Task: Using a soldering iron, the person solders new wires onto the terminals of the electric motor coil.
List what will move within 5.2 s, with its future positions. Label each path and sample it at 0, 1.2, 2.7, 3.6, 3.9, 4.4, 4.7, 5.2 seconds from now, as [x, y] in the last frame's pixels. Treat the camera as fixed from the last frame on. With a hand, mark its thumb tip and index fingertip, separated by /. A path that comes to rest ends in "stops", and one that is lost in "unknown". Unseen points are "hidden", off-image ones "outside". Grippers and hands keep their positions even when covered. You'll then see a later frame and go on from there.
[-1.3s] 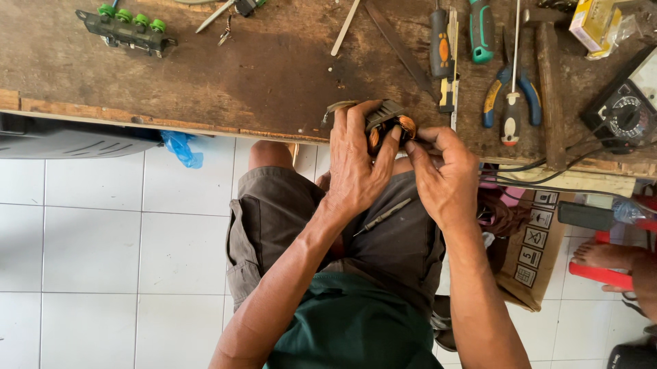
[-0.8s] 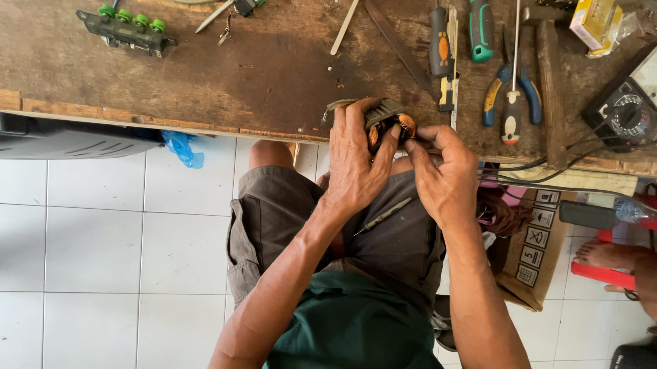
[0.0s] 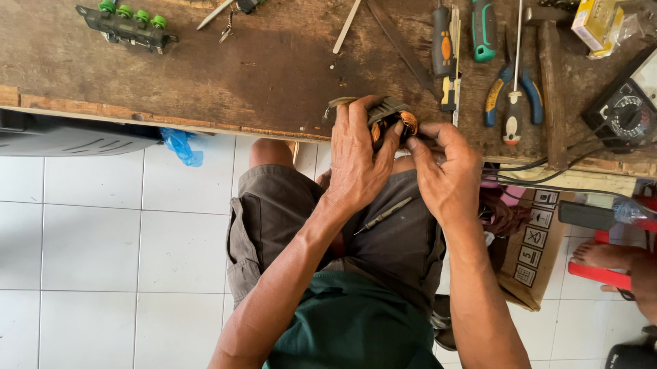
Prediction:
right hand: [414, 138]/[418, 127] [420, 126]/[416, 120] [418, 119]/[421, 120] [441, 138]/[435, 119] [434, 140]/[429, 115] [429, 140]/[432, 111] [405, 142]/[414, 113] [398, 140]/[408, 110]

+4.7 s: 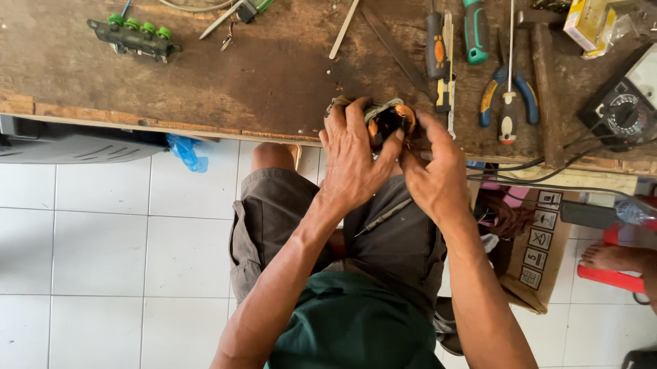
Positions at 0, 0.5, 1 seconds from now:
electric motor stator with copper coils: [387, 121] [390, 124] [403, 114]
right hand: [398, 145]/[406, 116] [390, 142]/[400, 114] [418, 121]/[422, 96]

